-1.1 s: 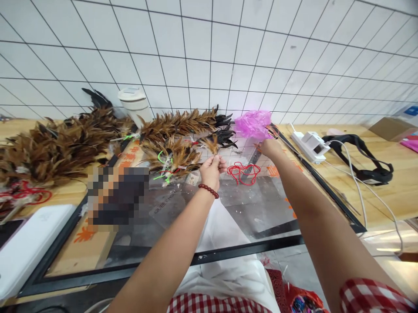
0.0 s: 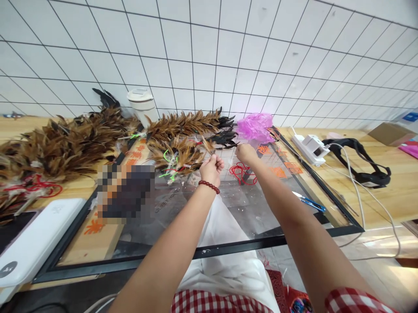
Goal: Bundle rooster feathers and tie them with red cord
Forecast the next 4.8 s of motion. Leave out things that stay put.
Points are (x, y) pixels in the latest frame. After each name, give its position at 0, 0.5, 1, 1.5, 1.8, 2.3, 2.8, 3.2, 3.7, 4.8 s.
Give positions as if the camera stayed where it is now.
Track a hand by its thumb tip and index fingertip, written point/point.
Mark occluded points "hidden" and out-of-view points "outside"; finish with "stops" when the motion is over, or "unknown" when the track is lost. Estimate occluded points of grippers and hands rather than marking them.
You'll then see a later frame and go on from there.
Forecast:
small bunch of brown feathers: (210, 149) (223, 152) (230, 152) (243, 160) (240, 160) (235, 168) (233, 166) (233, 172) (227, 168) (234, 179)
red cord: (242, 174) (242, 174) (242, 174) (242, 174) (242, 174) (242, 174) (242, 174) (242, 174) (242, 174) (240, 159)
pink plastic bag: (255, 128) (255, 128) (255, 128) (255, 128) (255, 128) (255, 128) (255, 128) (253, 123) (298, 90) (294, 117)
left hand: (214, 155)/(217, 156) (227, 159)/(229, 160) (233, 161)/(234, 162) (241, 167)/(243, 171) (239, 169)/(238, 173) (239, 167)/(237, 174) (236, 168)/(238, 167) (234, 164)/(236, 170) (229, 160)/(229, 171) (243, 171)/(242, 179)
right hand: (235, 152)/(235, 153) (245, 153)/(246, 153) (238, 166)/(235, 163) (240, 163)/(241, 166) (242, 163)/(238, 155) (239, 172)/(237, 174) (232, 169)/(234, 179) (246, 138)/(248, 128) (310, 84)/(305, 89) (241, 167)/(234, 170)

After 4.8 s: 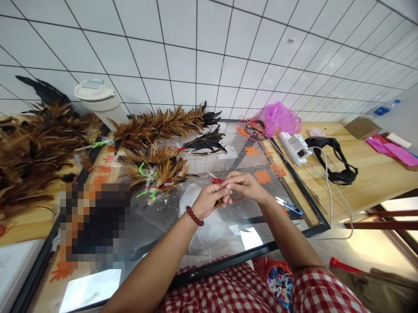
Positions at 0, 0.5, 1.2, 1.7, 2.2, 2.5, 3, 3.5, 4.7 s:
small bunch of brown feathers: (221, 198) (224, 196) (207, 182) (200, 178) (228, 188) (208, 184) (197, 182) (249, 195) (212, 197)
red cord: (227, 186) (231, 187) (232, 188) (228, 186) (239, 199) (236, 193) (218, 187) (224, 188) (213, 181)
blue thread snips: (289, 206) (289, 206) (250, 198) (245, 191) (268, 181) (286, 173) (314, 166) (273, 172) (233, 183)
left hand: (230, 190)/(230, 195) (231, 189)/(230, 193) (211, 173)/(211, 176) (202, 169)/(203, 172) (235, 182)/(232, 189) (215, 176)/(215, 182) (203, 173)/(203, 176) (254, 193)/(254, 204) (219, 191)/(217, 192)
right hand: (228, 186)/(221, 187) (244, 188)/(242, 184) (245, 201)/(245, 191) (241, 193)/(241, 195) (259, 182)/(259, 184) (277, 175)/(277, 177) (302, 166)/(303, 166) (261, 177)/(261, 179) (235, 187)/(233, 183)

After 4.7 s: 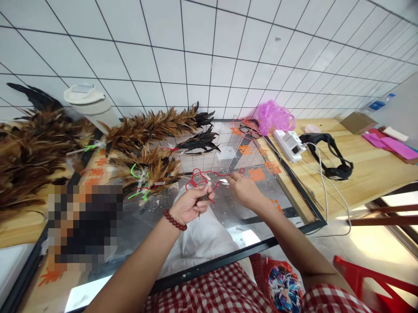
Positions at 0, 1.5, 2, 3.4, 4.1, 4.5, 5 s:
small bunch of brown feathers: (204, 197) (205, 198) (206, 198) (205, 185) (224, 196) (203, 184) (183, 175)
red cord: (202, 180) (202, 180) (202, 180) (215, 179) (203, 182) (215, 181) (202, 182)
left hand: (211, 190)/(209, 191) (213, 192)/(210, 195) (214, 191)/(211, 195) (211, 178)/(211, 186) (228, 195)/(227, 204) (209, 173)/(205, 180) (183, 166)/(183, 171)
right hand: (228, 186)/(227, 182) (230, 183)/(229, 181) (230, 185)/(228, 185) (236, 182)/(229, 172) (237, 179)/(234, 169) (246, 178)/(242, 171) (231, 160)/(227, 154)

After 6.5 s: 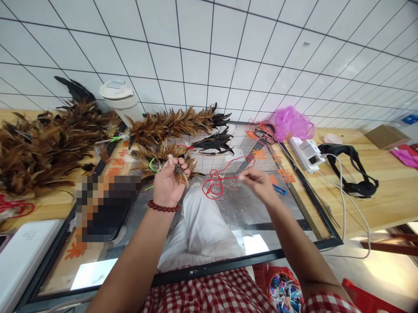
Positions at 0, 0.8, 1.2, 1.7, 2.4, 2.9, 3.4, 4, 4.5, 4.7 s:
small bunch of brown feathers: (178, 171) (223, 186) (223, 187) (219, 182) (217, 181) (216, 185) (220, 186) (217, 187) (222, 188) (223, 188)
red cord: (216, 183) (232, 172) (221, 172) (219, 176) (218, 182) (218, 179) (218, 174) stops
left hand: (177, 157)/(176, 163) (234, 176)/(231, 183) (232, 182)/(227, 191) (223, 181)/(222, 186) (220, 181)/(220, 187) (221, 186)/(223, 192) (223, 180)/(225, 186) (221, 181)/(222, 185) (229, 190)/(227, 199) (227, 186)/(227, 196)
right hand: (241, 176)/(241, 179) (246, 171)/(248, 175) (226, 181)/(226, 181) (224, 185)/(221, 181) (238, 180)/(237, 185) (230, 190)/(226, 194) (225, 179)/(221, 172) (229, 177)/(230, 181) (227, 186)/(223, 184) (228, 185)/(219, 180)

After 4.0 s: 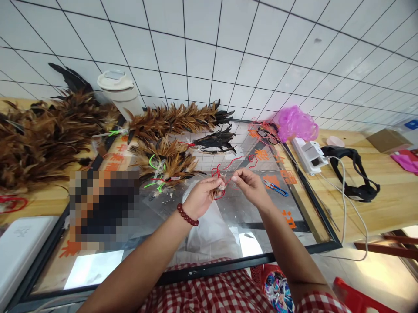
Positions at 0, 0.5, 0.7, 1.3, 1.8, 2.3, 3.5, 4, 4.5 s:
left hand: (224, 181)/(224, 185) (231, 190)/(229, 199) (230, 186)/(229, 196) (225, 184)/(225, 186) (227, 187)/(227, 188) (222, 183)/(226, 182) (225, 181)/(221, 181) (225, 180)/(219, 180) (223, 178)/(218, 179)
right hand: (232, 177)/(233, 182) (229, 186)/(225, 184) (231, 185)/(221, 181) (229, 185)/(225, 185) (228, 186)/(225, 187) (228, 187)/(226, 187) (227, 195)/(229, 197) (227, 194)/(229, 198) (224, 188)/(221, 186)

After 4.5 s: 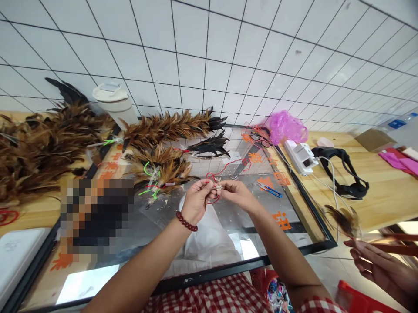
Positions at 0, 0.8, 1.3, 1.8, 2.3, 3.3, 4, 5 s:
left hand: (217, 182)/(212, 184) (209, 183)/(204, 180) (212, 181)/(208, 181) (214, 182)/(210, 182) (214, 184)/(215, 184) (218, 185)/(220, 185) (214, 182)/(213, 184) (222, 187)/(217, 191)
right hand: (218, 191)/(215, 190) (225, 189)/(225, 190) (216, 190)/(215, 181) (219, 190)/(220, 185) (223, 184)/(222, 187) (222, 189)/(220, 189) (223, 188)/(218, 188) (222, 188)/(220, 181)

